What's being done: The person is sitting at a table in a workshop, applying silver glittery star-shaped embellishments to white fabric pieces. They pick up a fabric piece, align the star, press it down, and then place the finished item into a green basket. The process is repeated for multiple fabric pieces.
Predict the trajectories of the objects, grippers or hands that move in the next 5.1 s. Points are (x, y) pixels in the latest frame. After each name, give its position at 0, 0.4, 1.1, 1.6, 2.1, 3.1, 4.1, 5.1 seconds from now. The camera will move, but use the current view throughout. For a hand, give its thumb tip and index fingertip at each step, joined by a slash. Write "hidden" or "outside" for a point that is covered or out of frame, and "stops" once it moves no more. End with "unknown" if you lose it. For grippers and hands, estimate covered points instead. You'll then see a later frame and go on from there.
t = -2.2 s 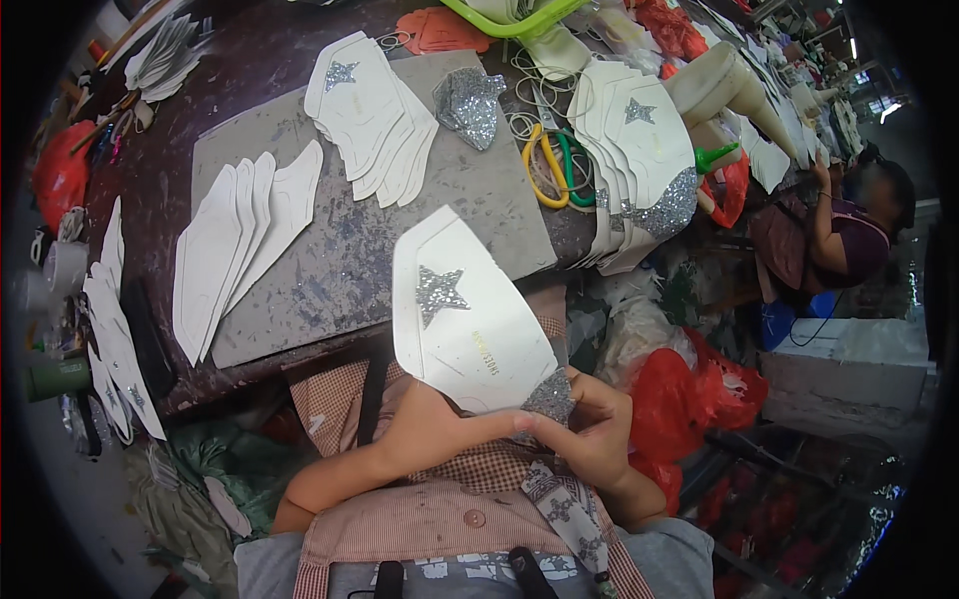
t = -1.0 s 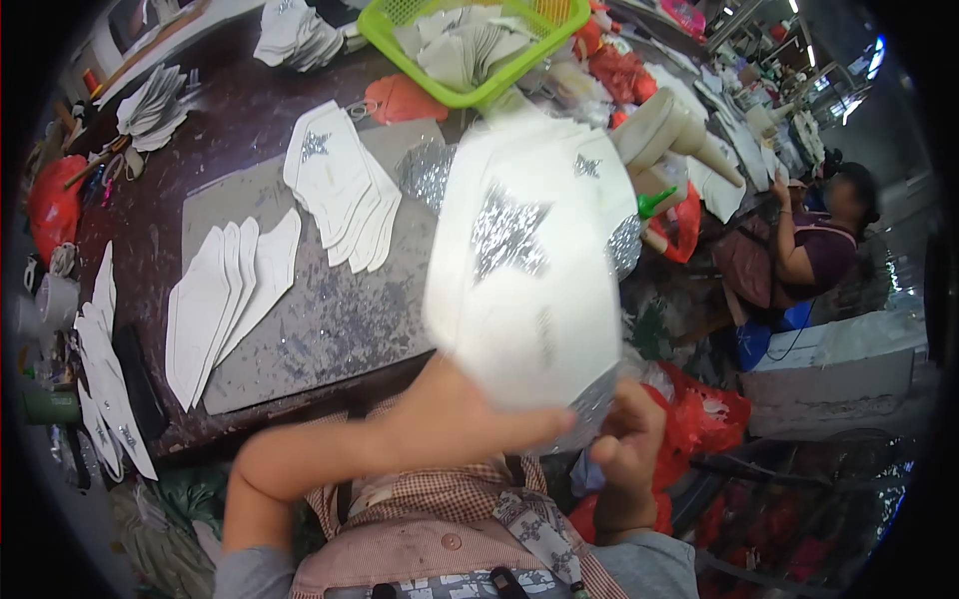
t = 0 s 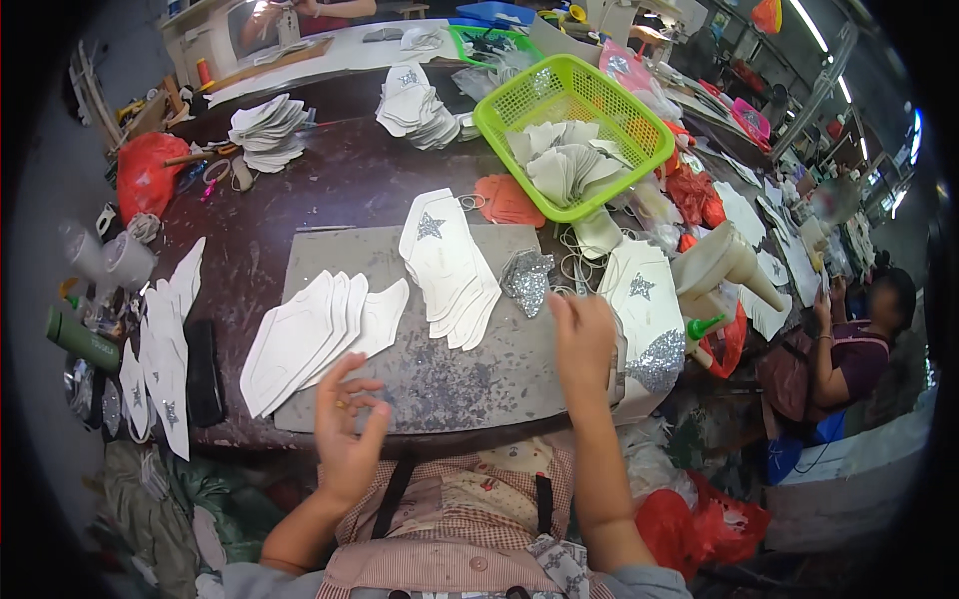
silver glitter heel patch: (526, 283) (534, 274) (458, 417) (448, 428) (439, 478) (459, 498) (454, 525) (450, 522)
plain white shoe panel: (285, 344) (285, 344) (285, 344) (285, 344) (276, 352) (338, 417) (344, 431) (344, 435)
left hand: (386, 413)/(351, 356) (412, 430)/(396, 385) (451, 413)/(452, 404) (439, 438)/(443, 421) (330, 315)/(309, 286) (425, 429)/(430, 415) (436, 462)/(438, 455) (423, 467)/(423, 462)
right hand: (559, 311)/(578, 304) (526, 290)/(552, 275) (484, 411)/(491, 414) (483, 423)/(480, 416) (477, 461)/(476, 455) (504, 476)/(503, 468) (487, 491)/(473, 471) (473, 494)/(463, 465)

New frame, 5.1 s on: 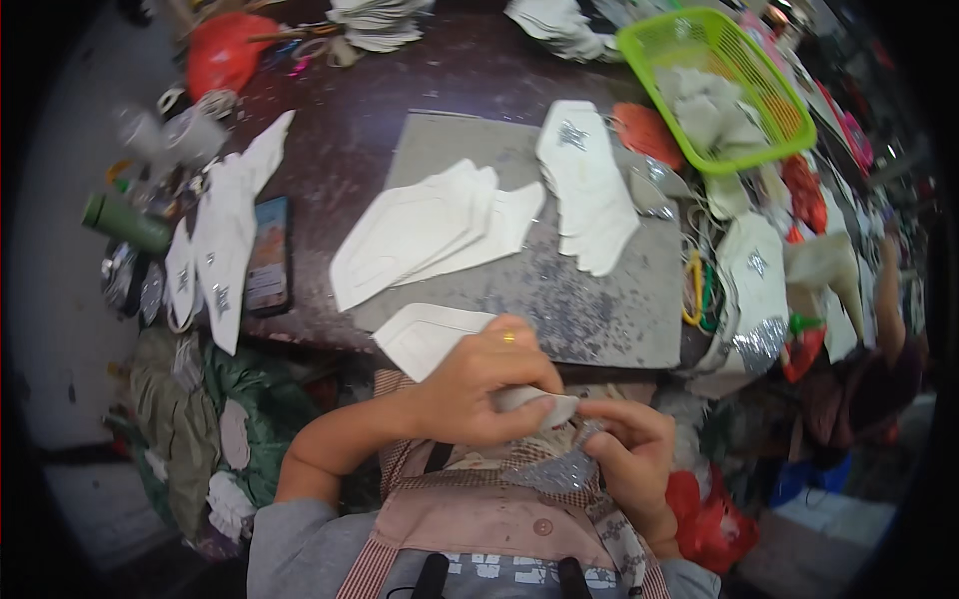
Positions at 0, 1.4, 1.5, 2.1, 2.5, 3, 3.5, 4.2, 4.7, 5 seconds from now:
silver glitter heel patch: (557, 472) (545, 465) (547, 462) (537, 444) (530, 441) (522, 455) (512, 446) (521, 455) (518, 437) (515, 420)
plain white shoe panel: (453, 349) (455, 366) (451, 359) (531, 356) (524, 359) (525, 361) (528, 354) (538, 355) (519, 403) (467, 444)
left hand: (546, 403)/(548, 397) (541, 432)/(543, 425) (544, 438)/(542, 434) (547, 467)/(539, 442) (535, 465)/(535, 450) (522, 462)/(524, 452) (521, 448)/(520, 443) (518, 427)/(518, 448) (494, 547)/(512, 492) (514, 470)/(471, 362)
right hand: (583, 441)/(580, 406) (565, 437)/(558, 418) (566, 444)/(561, 430) (588, 457)/(586, 440) (562, 461)/(559, 447) (553, 463)/(552, 456) (535, 445)/(529, 427) (537, 445)/(528, 430) (586, 507)/(577, 477) (611, 241)/(617, 222)

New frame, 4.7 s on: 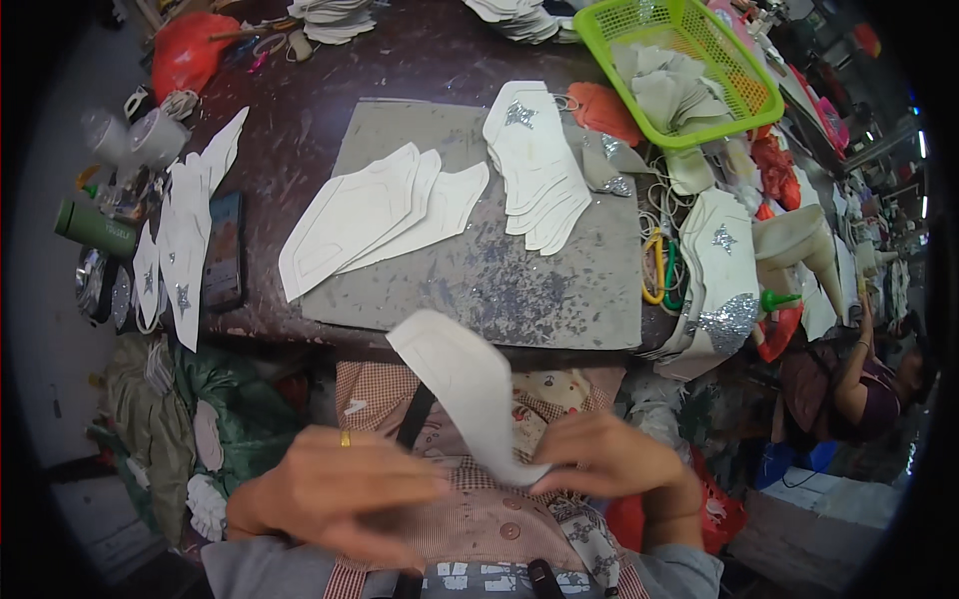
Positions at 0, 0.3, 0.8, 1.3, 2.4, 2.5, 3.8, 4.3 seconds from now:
silver glitter heel patch: (468, 422) (456, 402) (484, 371) (500, 383) (513, 458) (513, 459) (609, 468) (581, 454)
plain white shoe panel: (466, 388) (406, 431) hidden hidden hidden hidden hidden hidden
white shoe panel with silver star: (526, 144) (526, 144) (532, 140) (551, 120) (563, 369) (563, 370) (604, 386) (559, 360)
left hand: (439, 539)/(453, 480) (459, 458)/(405, 344) (444, 389)/(458, 384) (456, 407)/(474, 391) (476, 442)/(483, 435) (476, 442)/(482, 435) (562, 470)/(579, 412) (568, 453)/(571, 406)
right hand: (543, 497)/(532, 465) (557, 216)/(565, 197) (539, 184)/(573, 163) (547, 171)/(558, 153) (524, 422)/(530, 394) (523, 423)/(530, 393) (594, 478)/(599, 457) (560, 468)/(566, 452)

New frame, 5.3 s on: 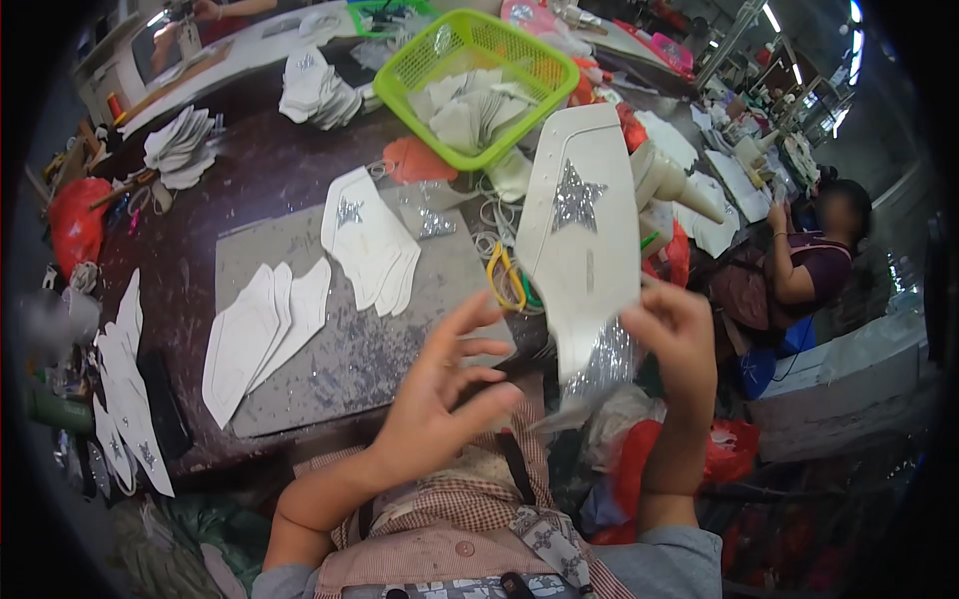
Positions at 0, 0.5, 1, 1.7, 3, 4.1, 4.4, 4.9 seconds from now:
silver glitter heel patch: (604, 367) (600, 296) stops
silver glitter heel patch: (429, 213) (429, 213) (382, 380) (350, 397) (390, 459) (372, 480) (394, 464) (402, 466)
plain white shoe panel: (238, 341) (238, 341) (238, 341) (238, 341) (234, 384) (300, 446) (289, 386) (372, 398)
left hand: (507, 405)/(483, 311) (397, 423)/(371, 375) (375, 383)/(385, 346) (365, 387)/(360, 371) (270, 382)/(266, 365) (381, 464)/(378, 454) (378, 468)/(383, 450) (414, 485)/(412, 478)
right hand: (618, 317)/(619, 320) (512, 260)/(512, 250) (438, 377)/(411, 364) (392, 402)/(401, 400) (426, 435)/(408, 424) (403, 457)/(385, 433) (418, 464)/(406, 452) (450, 471)/(440, 457)

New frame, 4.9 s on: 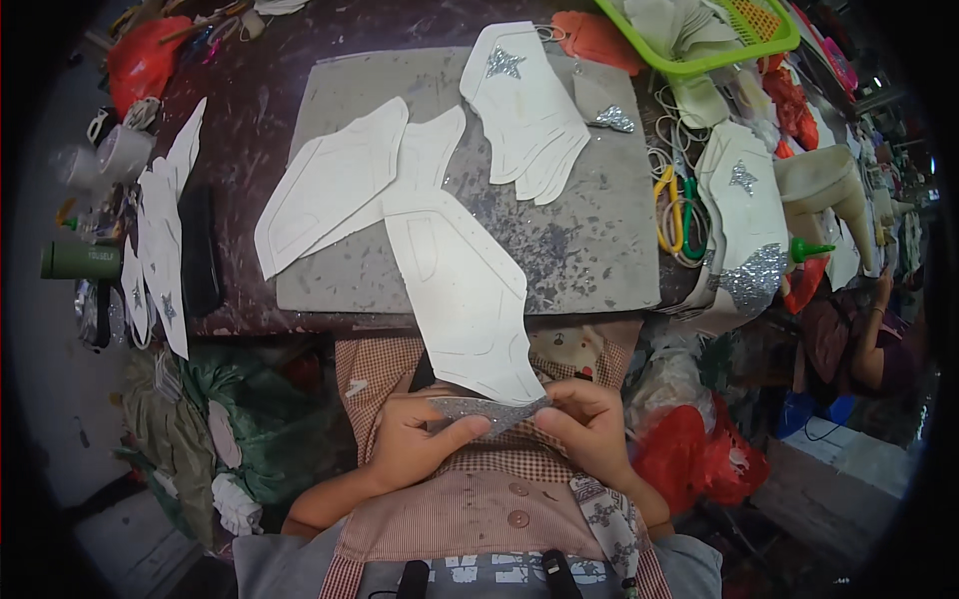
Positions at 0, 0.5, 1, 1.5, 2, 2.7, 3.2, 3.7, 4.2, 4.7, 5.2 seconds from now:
silver glitter heel patch: (491, 413) (475, 418) (469, 409) (487, 423) (478, 400) (465, 362) (542, 443) (521, 430) (536, 452) (625, 380) (619, 439)
plain white shoe panel: (463, 297) (460, 300) (478, 297) (494, 301) (445, 334) (398, 367) (463, 384) hidden hidden hidden hidden
white shoe panel with silver star: (515, 96) (515, 96) (515, 96) (515, 96) (515, 96) (508, 94) (677, 233) (570, 318) (580, 336) (605, 285) (595, 331)
left hand: (484, 424)/(483, 412) (473, 421)/(471, 411) (472, 413)/(471, 414) (477, 398)/(486, 401) (382, 455)/(364, 412) (429, 401)/(433, 371) (485, 446)/(501, 432) (481, 414)/(490, 370) (487, 439)/(499, 421) (564, 404)/(574, 383) (571, 455)/(587, 398)
right hand: (535, 420)/(526, 397) (508, 423)/(501, 410) (490, 409)/(484, 389) (502, 413)/(491, 395) (528, 447)/(518, 427) (516, 140)/(554, 121) (634, 300)/(629, 269) (527, 373)/(533, 348) (536, 405)/(545, 370) (680, 386)/(646, 336) (606, 458)/(620, 442)

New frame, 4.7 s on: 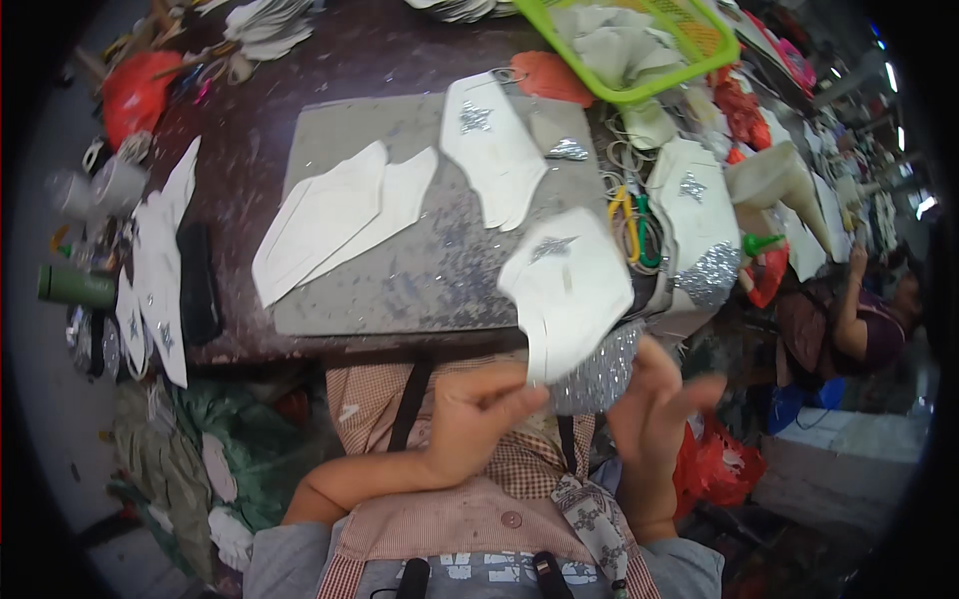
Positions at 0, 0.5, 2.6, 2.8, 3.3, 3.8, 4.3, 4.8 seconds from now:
silver glitter heel patch: (595, 377) (597, 434) (711, 272) stops
white shoe panel with silver star: (566, 292) (560, 335) (697, 206) stops
silver glitter heel patch: (559, 139) (559, 139) (559, 139) (566, 137) (561, 176) (573, 175) (593, 169) (478, 286)
left hand: (541, 398)/(548, 380) (554, 448)/(563, 397) (501, 315)/(457, 232) (449, 351)/(409, 283) (410, 347)/(400, 308) (418, 363)/(415, 328) (516, 380)/(531, 361) (478, 290)/(481, 260)
right hand: (639, 369)/(607, 333) (586, 448)/(597, 432) (714, 277)/(732, 265) (569, 144)/(577, 136) (572, 179)/(582, 168) (584, 175)/(594, 156) (618, 164)/(627, 167) (515, 305)/(531, 300)

